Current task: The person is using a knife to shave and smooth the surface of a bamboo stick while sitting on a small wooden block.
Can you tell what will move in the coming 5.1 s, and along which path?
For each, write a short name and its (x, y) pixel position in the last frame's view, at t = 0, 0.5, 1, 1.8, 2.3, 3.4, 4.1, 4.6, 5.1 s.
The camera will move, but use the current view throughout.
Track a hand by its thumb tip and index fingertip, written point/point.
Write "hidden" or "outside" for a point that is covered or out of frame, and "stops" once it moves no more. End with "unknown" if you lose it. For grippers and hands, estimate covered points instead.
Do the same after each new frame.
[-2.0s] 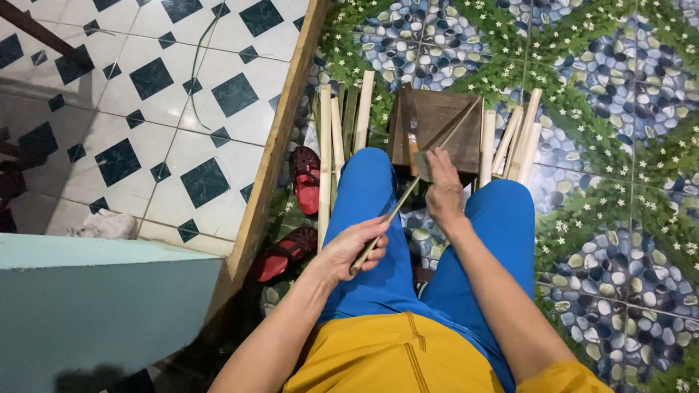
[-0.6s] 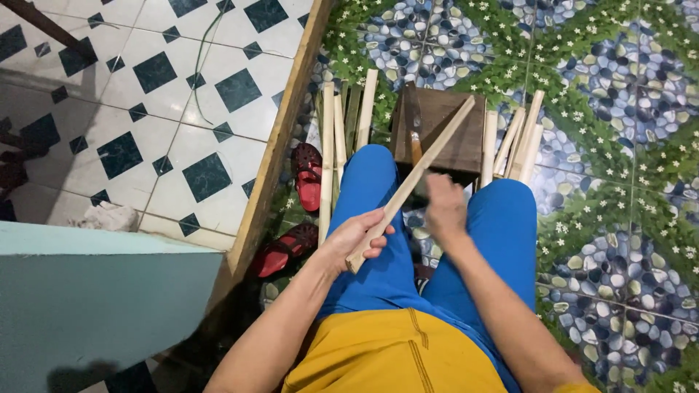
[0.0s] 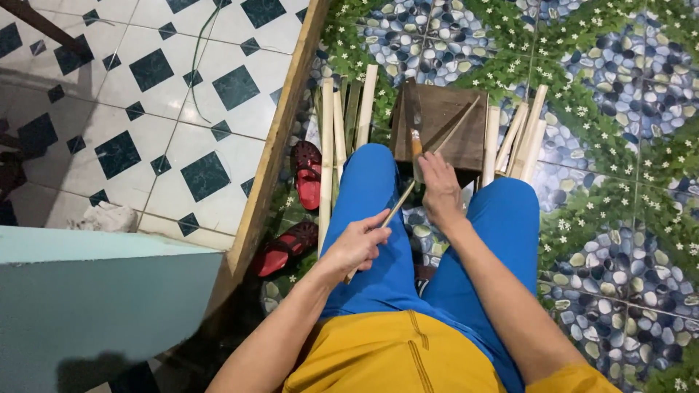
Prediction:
long flat bamboo strip: (413, 186) (413, 183) (413, 183) (409, 180) (409, 183) (411, 183) (398, 202) (391, 212) (390, 214)
small gray piece of sandpaper: (418, 169) (426, 170) (423, 162) (405, 193) (404, 192) (425, 173) (421, 171) stops
left hand: (388, 231)/(385, 215) (387, 228)/(384, 213) (389, 232)/(385, 214) (379, 221)/(383, 213) (380, 223)/(385, 223) (383, 227)/(387, 215) (402, 214)/(406, 196) (388, 221)/(390, 199) (387, 223)/(389, 201)
right hand: (435, 182)/(419, 158) (437, 185)/(429, 159) (435, 168)/(420, 149) (416, 199)/(403, 182) (415, 192)/(401, 178) (439, 177)/(425, 153) (425, 177)/(422, 156) (434, 173)/(419, 154) (431, 177)/(416, 159)

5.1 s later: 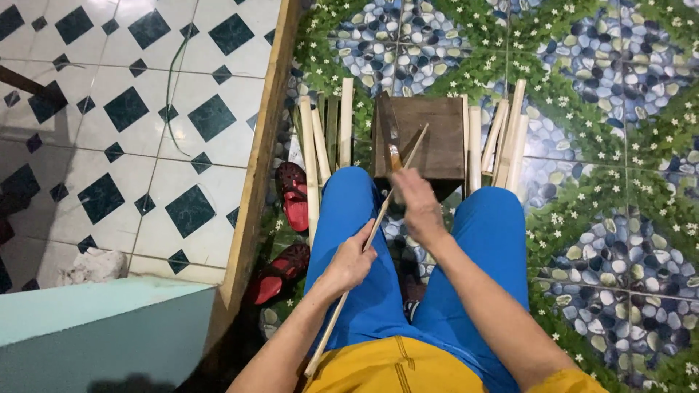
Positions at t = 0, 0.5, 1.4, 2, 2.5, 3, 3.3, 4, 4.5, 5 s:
long flat bamboo strip: (371, 237) (370, 246) (374, 230) (376, 226) (375, 220) (375, 217) (374, 218) (370, 226) (367, 226) (358, 238)
small gray piece of sandpaper: (395, 188) (398, 183) hidden hidden (420, 144) (415, 141) (402, 171) (409, 167) (414, 164) (415, 162)
left hand: (368, 248)/(370, 223) (369, 257)/(371, 230) (365, 255)/(369, 225) (367, 253)/(369, 224) (374, 237)/(376, 226) (372, 235)/(375, 224) (372, 233)/(375, 226) (360, 234)/(375, 237) stops
right hand: (410, 193)/(393, 176) (408, 187)/(395, 170) (431, 164)/(421, 138) (428, 157)/(422, 134) (431, 156)/(428, 135) (418, 152)/(420, 129) (421, 178)/(402, 167) (428, 172)/(411, 148) (425, 176)/(415, 152) (432, 179)/(418, 145)

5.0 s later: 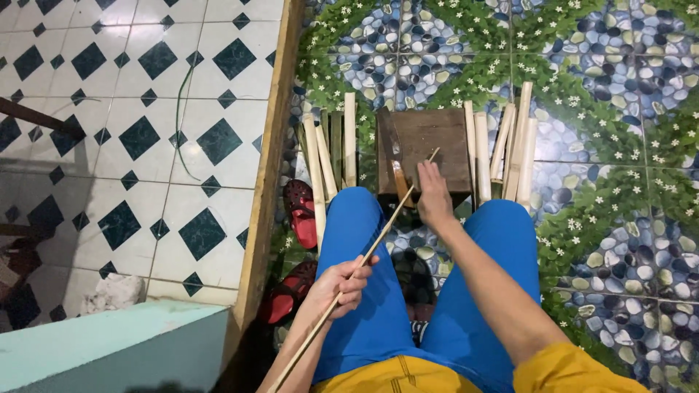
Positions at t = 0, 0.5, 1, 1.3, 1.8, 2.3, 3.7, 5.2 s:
long flat bamboo strip: (362, 265) (361, 264) (359, 262) (364, 262) (365, 266) (364, 268) (372, 278) (364, 259)
small gray piece of sandpaper: (418, 180) (433, 166) (413, 184) (399, 210) (407, 204) (392, 225) (446, 178) (356, 275)
left hand: (361, 258)/(375, 260) (359, 258)/(375, 259) (358, 258)/(373, 259) (365, 247)/(369, 261) (368, 255)/(365, 271) (369, 251)/(365, 272) (375, 290)/(386, 260) (367, 252)/(378, 261)
right hand: (436, 197)/(420, 163) (449, 186)/(441, 152) (422, 202)/(417, 169) (417, 221)/(396, 193) (425, 220)/(406, 188) (413, 228)/(388, 205) (455, 196)/(451, 160) (372, 274)/(348, 259)

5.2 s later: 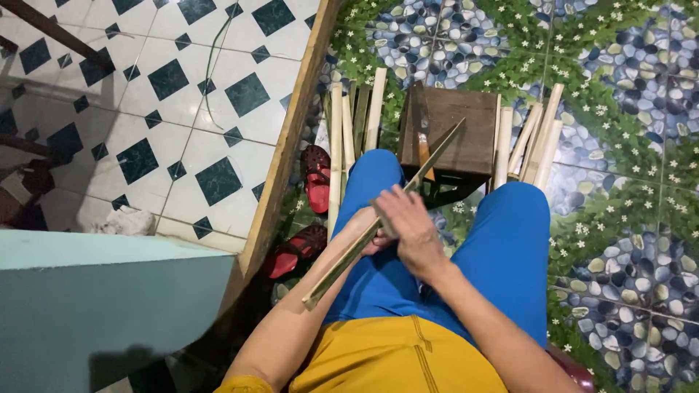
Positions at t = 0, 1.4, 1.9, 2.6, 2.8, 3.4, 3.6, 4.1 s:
long flat bamboo strip: (388, 211) (390, 209) (390, 206) (391, 208) (395, 207) (395, 212) (408, 202) (413, 220)
small gray piece of sandpaper: (383, 217) (396, 212) (396, 208) (438, 165) (419, 176) hidden hidden hidden
left hand: (391, 204)/(401, 214) (391, 212)/(396, 209) (391, 210)/(399, 205) (398, 196)/(405, 202) (404, 209)/(403, 199) (397, 219)/(405, 208) (395, 212)/(387, 221) (405, 225)/(412, 216)
right hand: (399, 218)/(378, 201) (412, 216)/(389, 193) (413, 212)/(389, 191) (452, 184)/(439, 149) (439, 188)/(419, 160) (475, 177)/(481, 142) (451, 184)/(450, 157) (472, 185)/(473, 159)

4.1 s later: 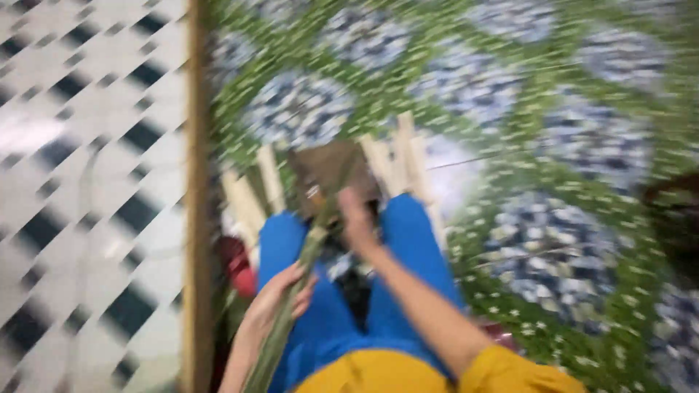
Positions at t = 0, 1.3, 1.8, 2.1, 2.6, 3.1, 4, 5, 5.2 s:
long flat bamboo strip: (304, 267) (293, 287) (294, 287) (292, 285) (290, 284) (290, 276) (298, 280) (301, 274) (300, 274)
small gray piece of sandpaper: hidden (304, 239) (311, 237) (291, 260) (327, 226) (328, 227) (315, 237) (306, 258) (309, 245)
left hand: (297, 275)/(303, 265) (290, 277)/(302, 276) (292, 277)/(305, 273) (289, 274)/(299, 286) (291, 273)/(299, 273) (286, 280)/(296, 271) (300, 287)/(308, 282) (293, 261)/(306, 271) (295, 259)/(308, 267)
right hand: (348, 217)/(339, 197) (326, 247)/(298, 226) (331, 244)/(305, 223) (304, 262)/(280, 251) (341, 239)/(324, 214) (341, 234)/(323, 209) (323, 236)/(305, 222) (321, 258)/(300, 243) (325, 253)/(305, 236)

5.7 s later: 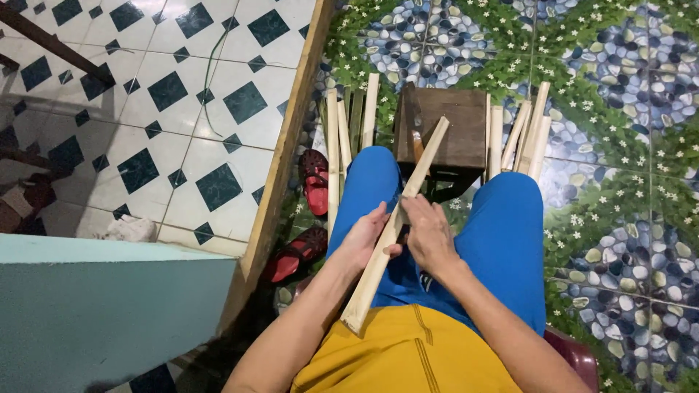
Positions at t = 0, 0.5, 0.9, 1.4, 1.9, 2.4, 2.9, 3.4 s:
small gray piece of sandpaper: (403, 212) (418, 194) (397, 238) (400, 232) (399, 241) (385, 266) (412, 202) (427, 175)
left hand: (388, 201)/(405, 215) (390, 241)/(407, 254) (379, 236)/(399, 249) (384, 239)/(403, 251) (373, 233)/(405, 248) (362, 228)/(401, 242) (393, 254)/(400, 246) (390, 254)/(398, 248)
right hand: (406, 230)/(403, 198) (428, 211)/(419, 187) (402, 255)/(398, 229) (399, 275)/(402, 224) (409, 265)/(400, 231) (402, 280)/(377, 263) (424, 215)/(410, 191) (435, 187)/(427, 166)

